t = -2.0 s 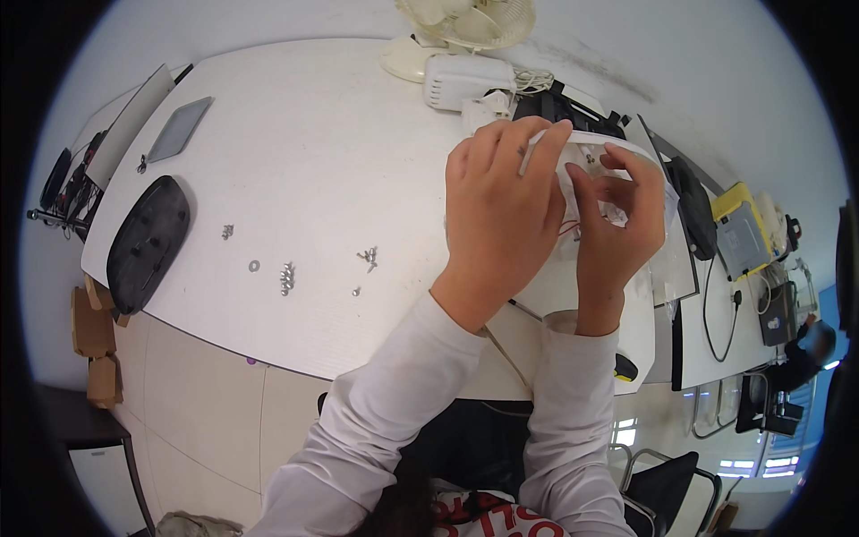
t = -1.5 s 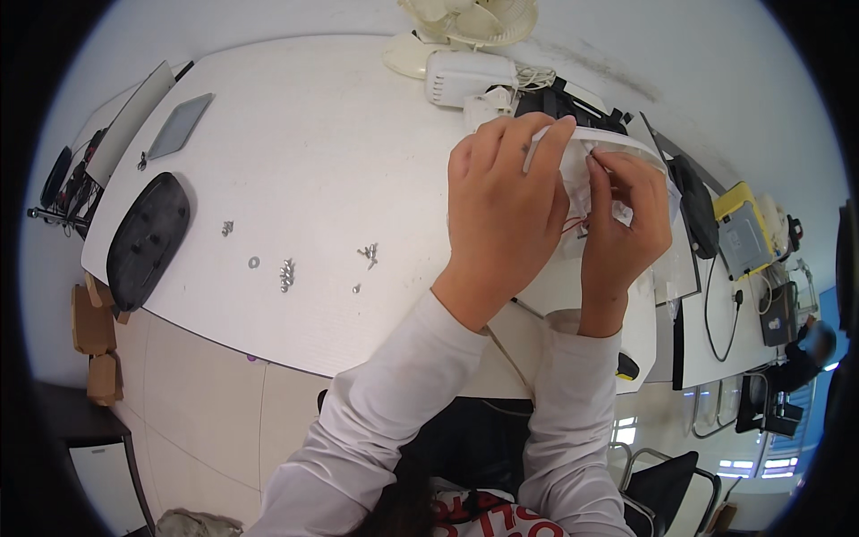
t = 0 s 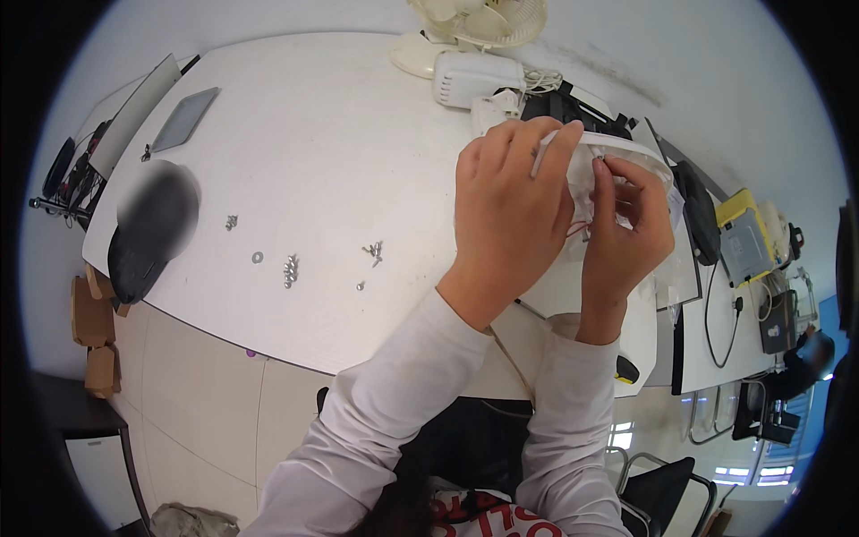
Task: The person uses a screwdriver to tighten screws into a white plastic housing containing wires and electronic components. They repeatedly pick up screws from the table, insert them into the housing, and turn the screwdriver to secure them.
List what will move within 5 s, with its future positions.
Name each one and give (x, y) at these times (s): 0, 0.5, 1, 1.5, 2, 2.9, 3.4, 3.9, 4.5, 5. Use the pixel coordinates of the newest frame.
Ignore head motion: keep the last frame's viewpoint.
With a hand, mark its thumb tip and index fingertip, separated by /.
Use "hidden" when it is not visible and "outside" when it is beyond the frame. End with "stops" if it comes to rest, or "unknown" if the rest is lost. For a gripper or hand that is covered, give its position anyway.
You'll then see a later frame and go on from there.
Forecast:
black and yellow screwdriver: (620, 362) (620, 362) (620, 362) (620, 362) (620, 362) (620, 362) (620, 362) (620, 362) (591, 349) (597, 351)
left hand: (552, 180)/(579, 129) (555, 180)/(580, 130) (556, 179)/(581, 130) (589, 180)/(579, 136) (615, 227)/(609, 200) (295, 294)/(290, 291) (295, 289)/(286, 286) (253, 302)/(246, 291) (284, 336)/(294, 316) (514, 349)/(535, 339)
right hand: (591, 168)/(610, 160) (597, 159)/(612, 153) (603, 169)/(610, 158) (617, 164)/(623, 148) (669, 246)/(674, 231) (545, 352)/(540, 341) (546, 356)/(539, 345) (546, 358)/(540, 350) (591, 353)/(605, 337) (590, 350)/(606, 334)

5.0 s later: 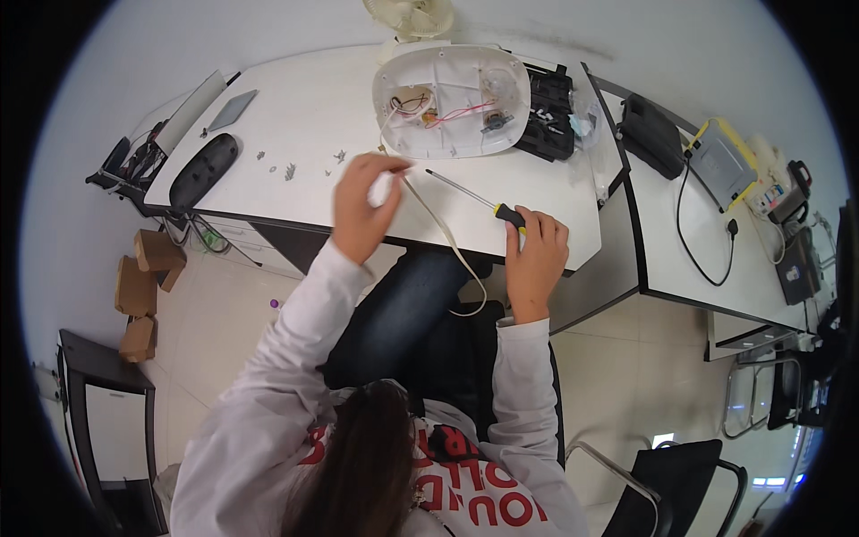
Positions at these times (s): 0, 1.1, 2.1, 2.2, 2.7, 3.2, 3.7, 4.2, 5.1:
black and yellow screwdriver: (501, 211) (500, 216) (499, 221) (491, 220) (444, 217) (444, 218) (429, 223) (405, 227) (542, 171)
small silver screw: (327, 172) (327, 172) (325, 165) (326, 164) (341, 173) (342, 173) (334, 182) (317, 179) (501, 91)
left hand: (395, 179)/(404, 166) (310, 197)/(310, 185) (321, 167)/(325, 164) (322, 167)/(326, 164) (332, 173)/(337, 169) (334, 174)/(336, 173) (330, 184)/(331, 180) (314, 176)/(320, 182) (340, 184)/(347, 179)
right hand: (512, 228)/(522, 209) (519, 235)/(524, 215) (518, 232)/(539, 231) (509, 230)/(533, 230) (462, 229)/(499, 223) (462, 231)/(498, 221) (453, 248)/(478, 233) (424, 265)/(467, 238) (531, 224)/(587, 229)

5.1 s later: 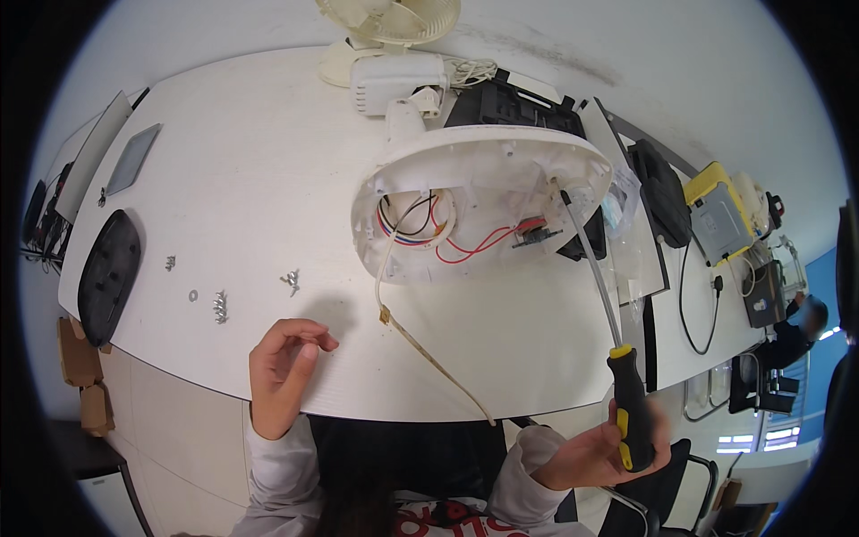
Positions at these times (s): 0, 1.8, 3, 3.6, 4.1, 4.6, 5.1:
black and yellow screwdriver: (621, 356) (621, 343) (604, 328) (598, 334) (593, 335) (608, 329) (611, 329)
left hand: (317, 346)/(322, 331) (320, 348)/(328, 332) (535, 194)/(557, 121) stops
right hand: (606, 432)/(656, 429) (630, 434)/(658, 410) (604, 420)/(643, 396) (588, 415)/(643, 397) (593, 406)/(637, 382) (615, 398)/(639, 377) (604, 409)/(655, 391)

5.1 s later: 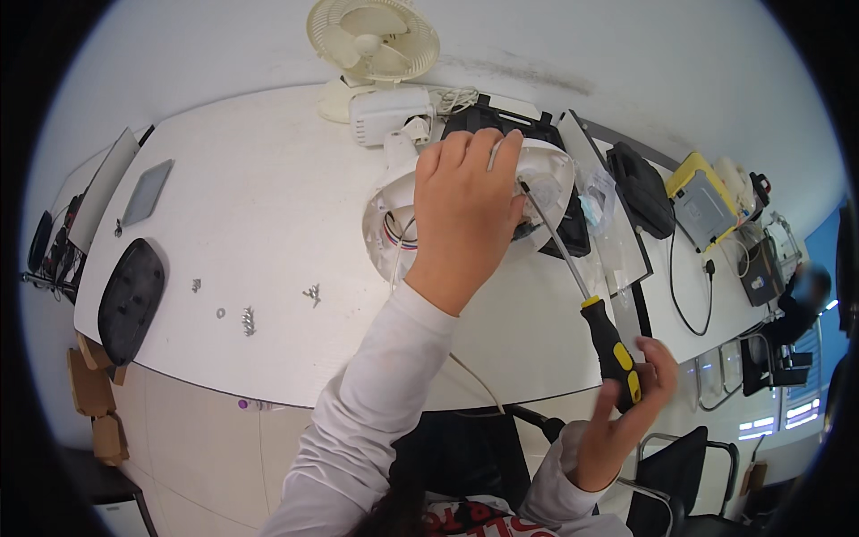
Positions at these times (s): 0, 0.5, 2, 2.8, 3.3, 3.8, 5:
black and yellow screwdriver: (592, 306) (591, 302) (605, 285) (618, 285) (615, 279) (621, 277) (611, 282)
right hand: (598, 380)/(640, 355) (601, 381)/(648, 360) (630, 373)/(673, 339) (650, 355)/(682, 327) (667, 348)/(682, 323) (671, 340)/(703, 309) (630, 359)/(695, 341)

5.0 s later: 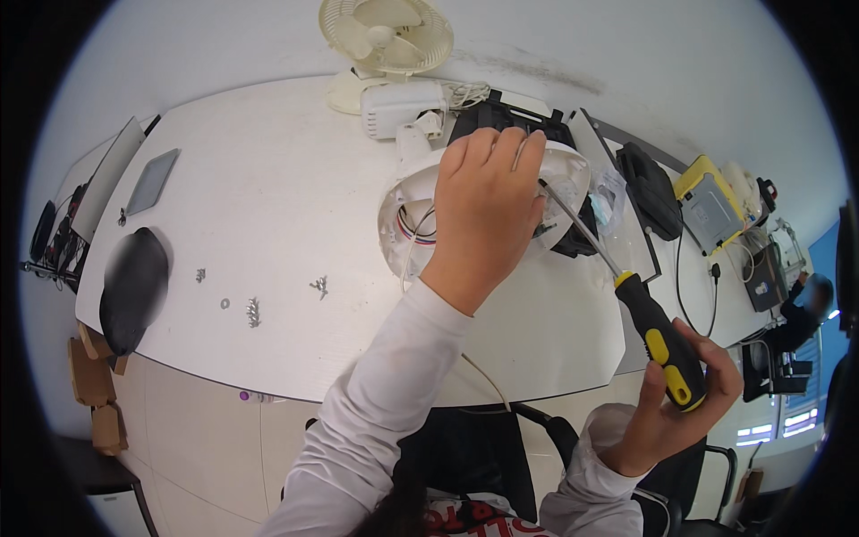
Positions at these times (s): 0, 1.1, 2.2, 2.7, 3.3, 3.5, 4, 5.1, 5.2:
black and yellow screwdriver: (625, 282) (605, 303) (640, 293) (639, 286) (621, 293) (619, 294) (609, 302) (664, 360) (656, 364)
right hand: (643, 359)/(706, 344) (606, 383)/(664, 334) (689, 371)/(705, 346) (689, 361)/(702, 339) (641, 369)/(664, 370) (637, 369)/(664, 366) (596, 380)/(661, 377) (693, 428)/(709, 409) (694, 419)/(703, 397)

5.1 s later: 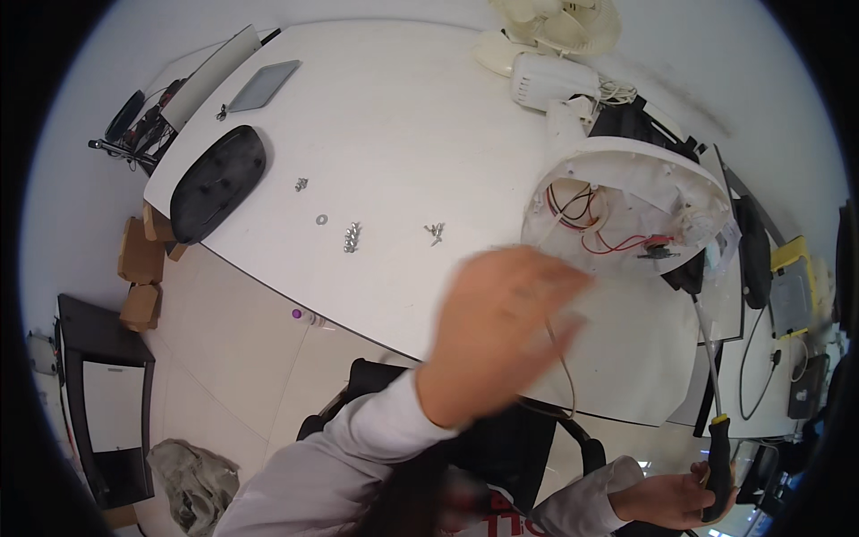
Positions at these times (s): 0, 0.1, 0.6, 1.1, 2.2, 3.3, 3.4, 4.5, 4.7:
black and yellow screwdriver: (719, 423) (711, 424) (691, 419) (667, 412) (646, 411) (627, 411) (627, 411) (556, 391) (555, 387)
small silver screw: hidden hidden (439, 238) (463, 274) (534, 338) (504, 344) (504, 344) (431, 275) (430, 270)
left hand: (562, 317)/(576, 279) (467, 276)/(465, 254) (431, 245)/(427, 237) (452, 284)/(453, 278) (516, 348)/(531, 339) (498, 348)/(510, 340) (499, 348)/(509, 341) (429, 281)/(457, 279) (428, 276)/(456, 272)
right hand: (714, 498)/(730, 487) (717, 491)/(731, 473) (708, 477)/(722, 463) (702, 457)/(714, 437) (693, 455)/(704, 421) (674, 443)/(678, 410) (674, 444)/(678, 410) (561, 434)/(603, 410) (563, 434)/(596, 407)

